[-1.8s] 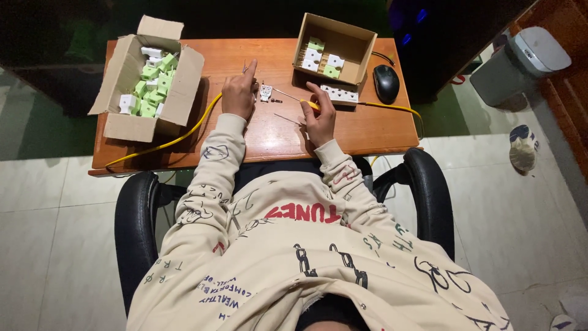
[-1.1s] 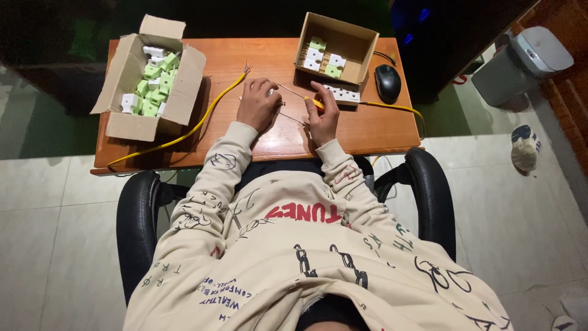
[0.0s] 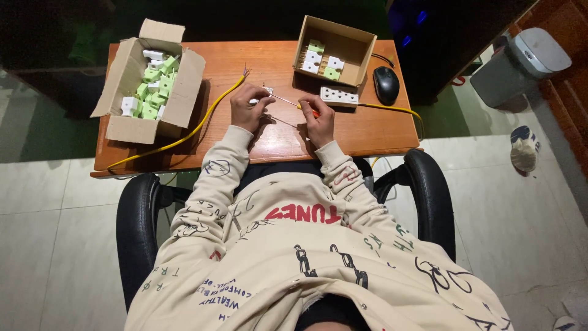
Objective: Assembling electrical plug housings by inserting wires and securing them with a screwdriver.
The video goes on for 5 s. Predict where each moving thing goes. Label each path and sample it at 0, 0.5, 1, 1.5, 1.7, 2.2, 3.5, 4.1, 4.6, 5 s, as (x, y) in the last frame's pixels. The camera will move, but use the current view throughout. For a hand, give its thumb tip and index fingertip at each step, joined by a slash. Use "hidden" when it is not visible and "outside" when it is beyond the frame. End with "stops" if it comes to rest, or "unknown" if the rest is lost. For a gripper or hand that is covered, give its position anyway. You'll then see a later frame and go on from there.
right hand: (302, 100)/(299, 99) (296, 102)/(293, 103) (299, 100)/(295, 102) (301, 100)/(297, 102) (300, 102)/(301, 96) (297, 105)/(303, 87) (304, 101)/(302, 85) (305, 102)/(308, 79) (300, 105)/(302, 84) (297, 103)/(299, 87)

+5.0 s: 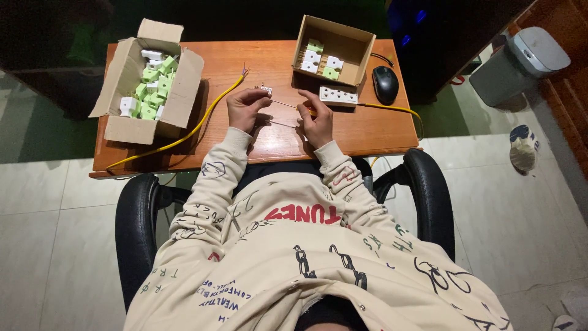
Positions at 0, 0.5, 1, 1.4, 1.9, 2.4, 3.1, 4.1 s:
yellow cable with stripped end: (191, 134) (191, 134) (191, 134) (188, 136) (186, 136) (194, 147) (194, 149) (198, 153)
left hand: (276, 99)/(270, 90) (274, 98)/(266, 78) (281, 99)/(269, 75) (247, 70)/(240, 59) (247, 74)/(251, 69) (268, 95)/(273, 92) (278, 102)/(277, 96) (280, 105)/(279, 100)
right hand: (298, 103)/(299, 87) (292, 113)/(295, 102) (277, 102)/(279, 103) (280, 102)/(283, 101) (278, 102)/(281, 103) (281, 108)/(281, 98) (283, 98)/(281, 96) (279, 103)/(280, 104)

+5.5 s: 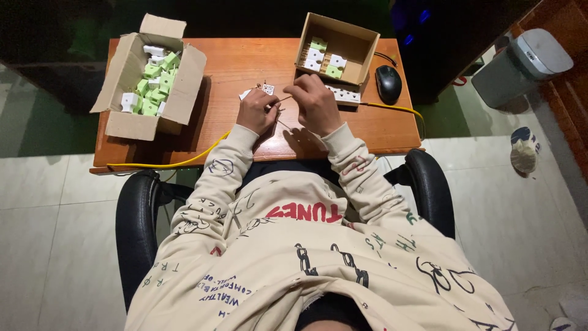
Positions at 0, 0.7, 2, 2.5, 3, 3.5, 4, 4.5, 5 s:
yellow-handled screwdriver: (293, 96) (282, 97) (280, 99) (280, 100) (281, 96) (281, 96) (279, 98) (288, 93) (311, 88)
small metal plug pin: (278, 104) hidden hidden hidden (284, 109) (284, 109) (283, 108) (283, 107) (279, 91)
left hand: (278, 105)/(277, 101) (280, 103)/(278, 102) (282, 107)/(279, 106) (284, 115)/(278, 113) (285, 112)/(279, 114) (285, 111)/(278, 113) (285, 110)/(278, 113) (283, 106)/(280, 106) (275, 100)/(274, 75)
right hand: (296, 92)/(286, 92) (289, 93)/(276, 97) (278, 97)/(271, 94) (279, 104)/(275, 94) (275, 101)/(277, 86) (276, 101)/(281, 89) (274, 102)/(277, 89) (281, 99)/(285, 88) (295, 87)/(295, 74)

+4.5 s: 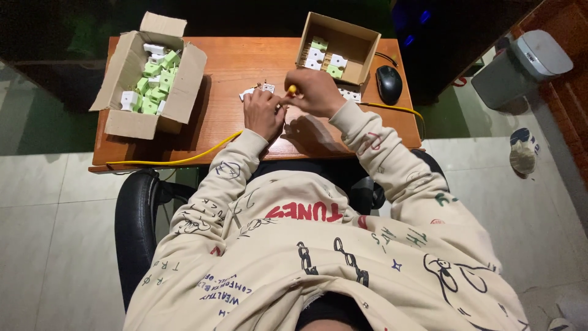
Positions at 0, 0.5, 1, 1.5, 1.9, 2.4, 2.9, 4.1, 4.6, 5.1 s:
yellow-handled screwdriver: (289, 93) (313, 87) (298, 97) (289, 80) (276, 80) (267, 81) (274, 76) (306, 87) (306, 87) (303, 91)
small metal plug pin: (284, 107) (280, 90) (269, 76) (264, 68) (251, 68) (236, 65) (240, 64) (275, 76) stops
small metal plug pin: (258, 84) hidden hidden hidden hidden hidden (260, 73) (282, 87) stops
left hand: (285, 106)/(281, 105) (277, 99)/(276, 74) (275, 87)/(268, 66) (267, 85)/(267, 75) (254, 77)/(254, 76) (242, 77)/(239, 73) (244, 76)/(242, 70) (281, 90)/(277, 81) (283, 90)/(278, 83) (280, 88)/(279, 86)
right hand: (283, 98)/(286, 87) (297, 87)/(297, 73) (283, 94)/(281, 89) (268, 79)/(265, 76) (258, 80)/(254, 72) (256, 83)/(255, 86) (258, 79)/(256, 72) (281, 81)/(281, 80) (280, 82)/(280, 80) (277, 87)/(277, 82)

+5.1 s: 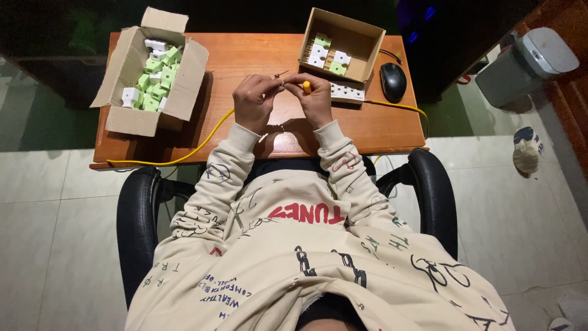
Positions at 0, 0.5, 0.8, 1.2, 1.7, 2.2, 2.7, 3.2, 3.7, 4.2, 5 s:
yellow-handled screwdriver: (306, 87) (301, 92) (298, 98) (299, 101) (307, 87) (304, 93) (294, 96) stops
small metal plug pin: (281, 74) (284, 77) (286, 86) (289, 96) (291, 106) (295, 104) hidden hidden hidden hidden hidden
small metal plug pin: (283, 85) hidden hidden hidden (291, 110) (296, 109) (296, 110) hidden hidden hidden hidden
left hand: (283, 84)/(282, 83) (287, 87)/(280, 79) (287, 97)/(284, 87) (283, 103)/(284, 99) (290, 109)/(288, 106) (295, 107)/(293, 104) (295, 108)/(291, 107) (290, 108)/(287, 109) stops
right hand: (280, 83)/(281, 79) (283, 82)/(284, 83) (281, 92)/(284, 92) (284, 101)/(286, 95) (299, 88)/(298, 83) (301, 89)/(304, 86) (288, 97)/(294, 92) (294, 102)/(290, 101) (289, 99)/(285, 90) (286, 98)/(281, 90) (288, 98)/(289, 87)

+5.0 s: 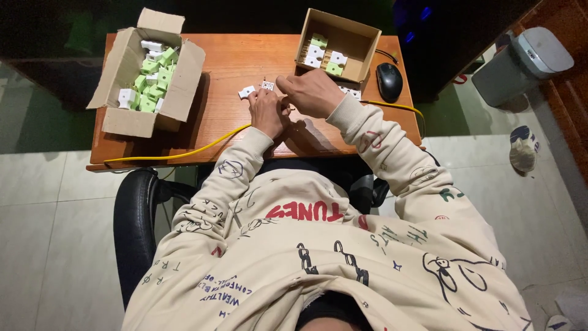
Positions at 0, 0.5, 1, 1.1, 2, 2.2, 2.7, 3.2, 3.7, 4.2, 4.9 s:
left hand: (286, 110)/(282, 111) (286, 111)/(283, 111) (288, 110)/(285, 110) (289, 111)/(286, 110) (287, 109)/(285, 108) (287, 109)/(285, 108) (287, 108)/(284, 105) (289, 108)/(284, 107) (287, 106)/(284, 104) (288, 108)/(286, 107) (281, 108)/(285, 98)
right hand: (284, 99)/(285, 88) (282, 99)/(284, 85) (281, 97)/(284, 84) (280, 99)/(287, 85) (277, 101)/(288, 88) (282, 98)/(292, 88) (280, 98)/(285, 85) (280, 100)/(280, 88) (279, 99)/(281, 91) (285, 95)/(278, 83) (290, 86)/(297, 83)

